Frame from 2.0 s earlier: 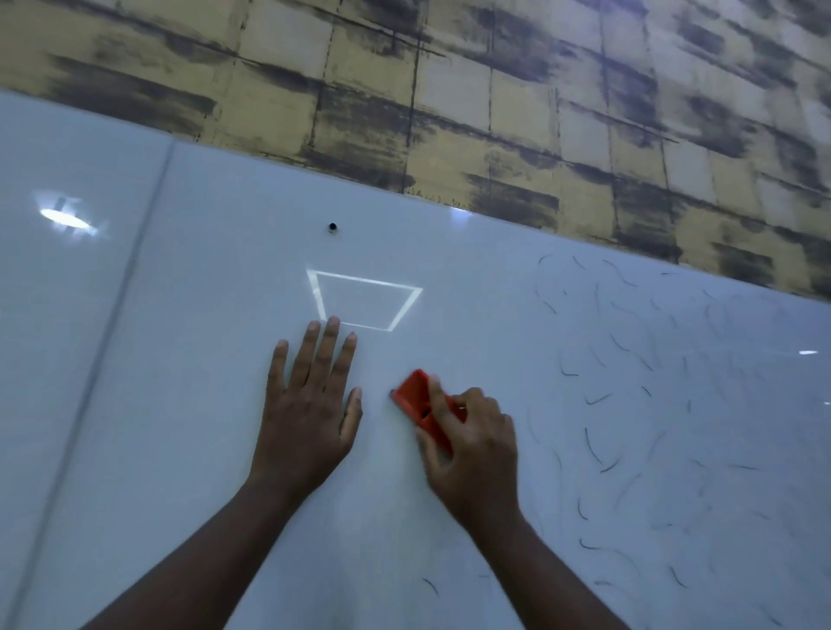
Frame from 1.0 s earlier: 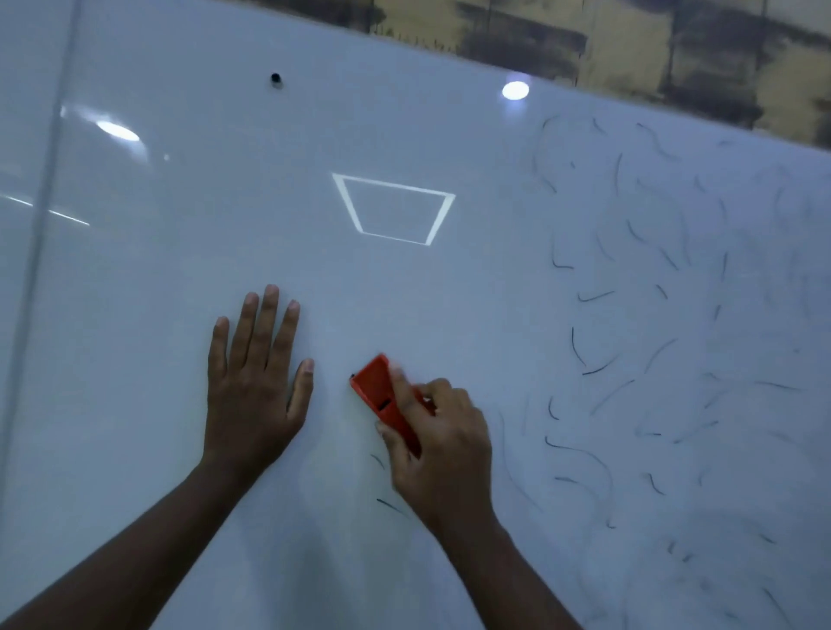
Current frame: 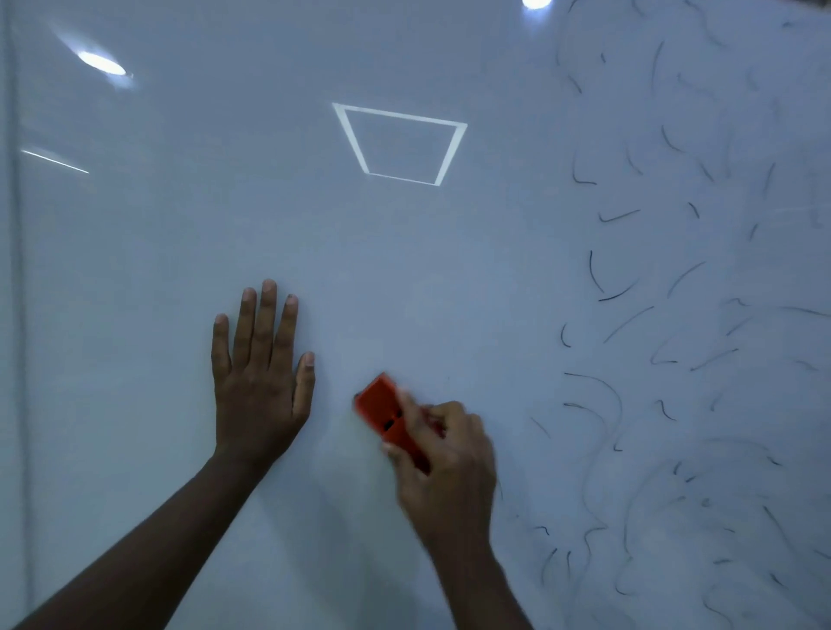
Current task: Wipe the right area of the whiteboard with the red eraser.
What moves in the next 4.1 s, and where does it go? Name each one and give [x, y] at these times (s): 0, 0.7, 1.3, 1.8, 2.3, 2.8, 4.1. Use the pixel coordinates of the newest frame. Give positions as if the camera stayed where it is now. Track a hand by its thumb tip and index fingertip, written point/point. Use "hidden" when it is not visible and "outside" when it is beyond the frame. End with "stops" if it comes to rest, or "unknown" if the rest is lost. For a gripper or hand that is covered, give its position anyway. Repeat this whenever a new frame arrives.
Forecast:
red whiteboard eraser: [393, 421] [419, 416] [544, 474] [429, 389] [540, 481] [448, 543] outside
left hand: [299, 351]/[277, 297] [302, 393]/[281, 340] [302, 401]/[281, 352] [304, 410]/[283, 359] [303, 424]/[284, 375] [303, 441]/[281, 395] [319, 521]/[296, 476]
right hand: [387, 446]/[409, 387] [392, 438]/[436, 393] [532, 476]/[591, 462] [404, 402]/[456, 355] [528, 486]/[578, 466] [420, 557]/[463, 524] outside

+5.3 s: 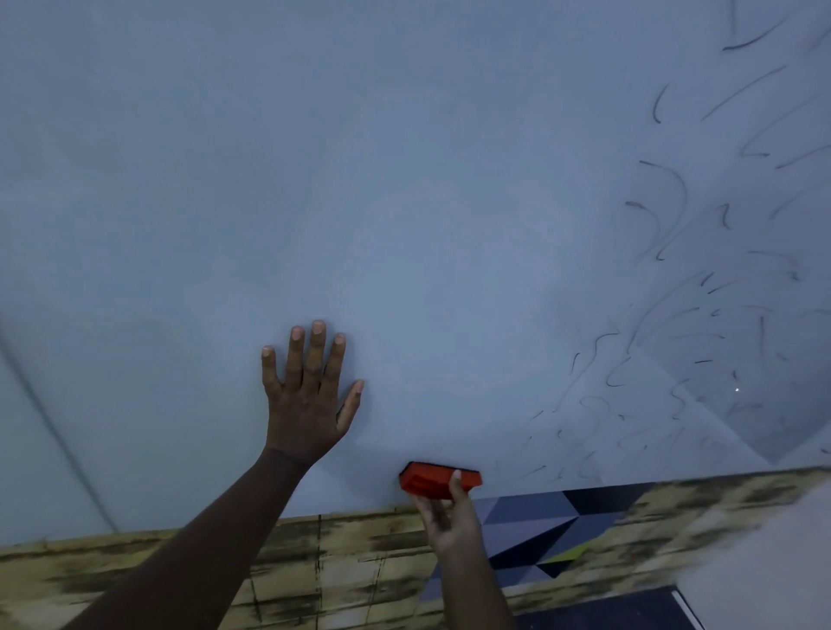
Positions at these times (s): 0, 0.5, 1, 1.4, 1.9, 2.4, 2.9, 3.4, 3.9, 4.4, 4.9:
red whiteboard eraser: [439, 481] [483, 454] [481, 493] [514, 444] [482, 501] [535, 446] [537, 439] [525, 479] [597, 429] [585, 403] [584, 385]
left hand: [354, 375]/[327, 329] [360, 384]/[336, 345] [402, 430]/[391, 388] [454, 439]/[452, 398] [433, 448]/[432, 402] [456, 400]/[457, 358] [476, 384]/[475, 338] [474, 386]/[473, 344] [488, 389]/[474, 347] [513, 337]/[507, 294] [507, 314]/[510, 267]
right hand: [449, 471]/[435, 481] [492, 446]/[481, 457] [497, 479]/[483, 495] [516, 447]/[530, 438] [486, 496]/[480, 511] [543, 431]/[547, 434] [546, 429]/[541, 439] [533, 470]/[522, 490] [603, 423]/[620, 425] [575, 407]/[605, 378] [569, 393]/[599, 363]

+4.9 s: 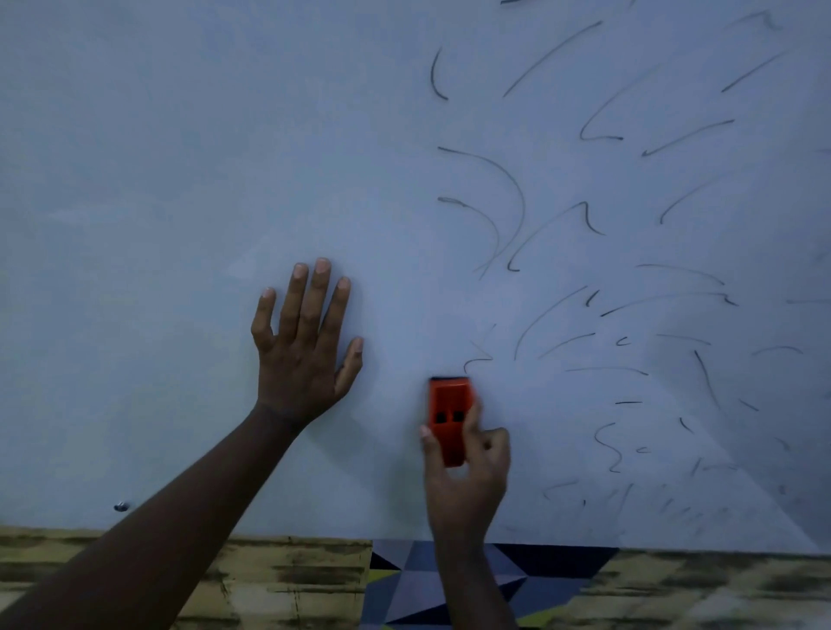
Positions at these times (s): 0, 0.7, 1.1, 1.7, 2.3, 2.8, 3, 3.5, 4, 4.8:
red whiteboard eraser: [451, 418] [545, 369] [416, 387] [567, 314] [504, 261] [433, 253] [390, 275] [679, 149] [402, 160] outside
left hand: [351, 329]/[328, 274] [351, 332]/[329, 277] [353, 334]/[331, 278] [352, 330]/[331, 275] [313, 175]/[258, 76] [316, 179]/[258, 81] [317, 181]/[261, 84] [314, 180]/[264, 87] [257, 21]/outside outside
right hand: [426, 426]/[478, 394] [525, 369]/[586, 354] [398, 401]/[445, 349] [541, 302]/[610, 283] [496, 272]/[560, 217] [408, 274]/[461, 204] [370, 297]/[412, 226] [656, 116]/[761, 91] [378, 182]/[434, 91] [411, 20]/outside

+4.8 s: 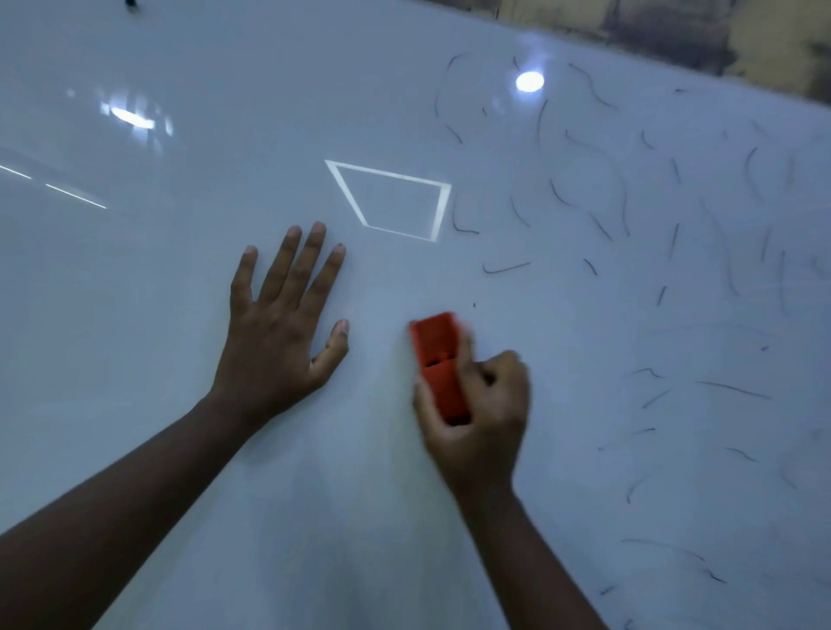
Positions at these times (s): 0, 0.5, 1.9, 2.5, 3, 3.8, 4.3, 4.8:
red whiteboard eraser: [443, 366] [561, 290] [615, 223] [480, 120] [524, 81] [625, 126] [407, 250] [554, 147]
left hand: [336, 316]/[326, 242] [338, 317]/[329, 243] [340, 147]/[333, 73] [339, 148]/[332, 76] [340, 147]/[333, 75] [329, 176]/[320, 108] [332, 202]/[313, 133] [433, 183]/[409, 140]
right hand: [427, 376]/[471, 327] [558, 295]/[613, 260] [585, 205]/[645, 186] [474, 117]/[522, 77] [502, 72]/[563, 49] [619, 106]/[681, 96] [397, 268]/[415, 200] [537, 150]/[582, 108]

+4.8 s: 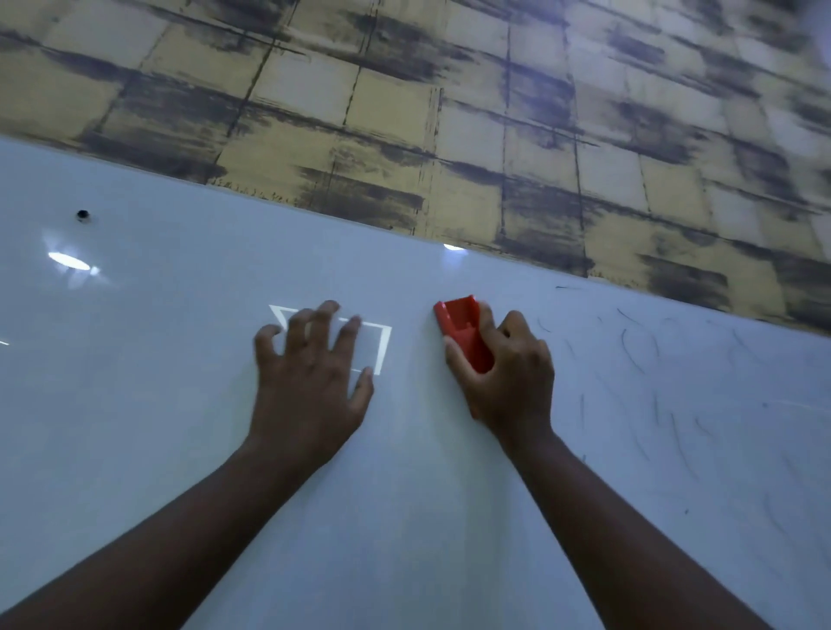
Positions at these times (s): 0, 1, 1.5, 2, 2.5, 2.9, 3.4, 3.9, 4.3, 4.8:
red whiteboard eraser: [466, 335] [526, 343] [634, 342] [513, 372] [519, 374] [636, 345] [603, 377] [629, 420] [686, 465] [611, 534]
left hand: [359, 369]/[338, 327] [477, 391]/[467, 337] [469, 403]/[465, 347] [471, 414]/[463, 353] [471, 413]/[464, 353] [469, 413]/[465, 353] [481, 416]/[465, 356] [485, 424]/[465, 365] [489, 431]/[470, 372] [487, 481]/[470, 415]
right hand: [452, 340]/[485, 304] [516, 345]/[552, 310] [626, 329]/[665, 313] [503, 383]/[531, 330] [506, 378]/[534, 326] [626, 329]/[658, 308] [589, 376]/[615, 337] [623, 426]/[640, 374] [657, 462]/[684, 420] [608, 563]/[601, 484]

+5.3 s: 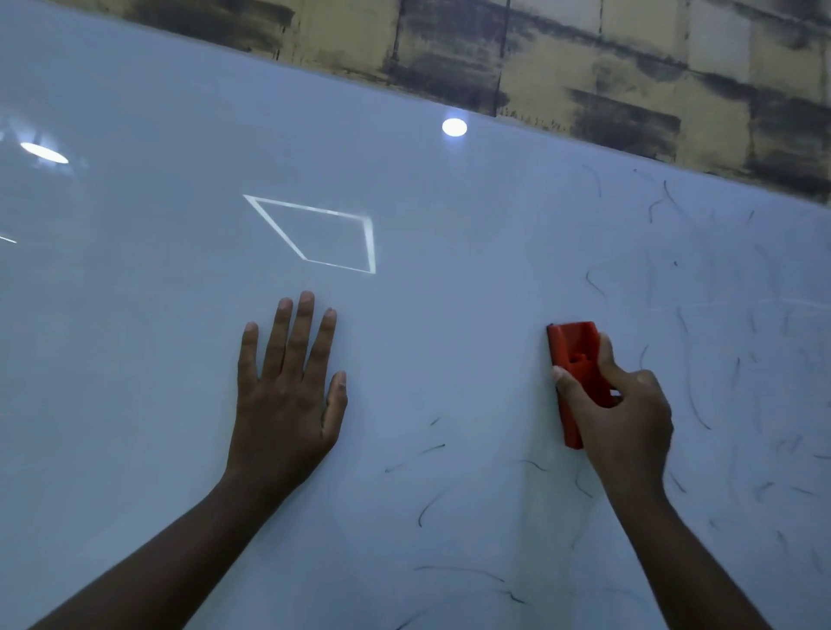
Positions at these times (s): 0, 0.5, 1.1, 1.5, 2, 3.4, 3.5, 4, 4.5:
red whiteboard eraser: [579, 374] [414, 500] [564, 464] [397, 578] [561, 624] outside outside outside outside
left hand: [331, 373]/[315, 310] [329, 409]/[314, 344] [318, 464]/[307, 401] [313, 512]/[302, 447] [296, 576]/[289, 508] outside/[277, 591] outside/[276, 592] outside/[274, 604] outside
right hand: [555, 373]/[597, 336] [406, 529]/[416, 451] [542, 461]/[589, 427] [379, 612]/[410, 527] [542, 618]/[603, 592] outside outside outside outside

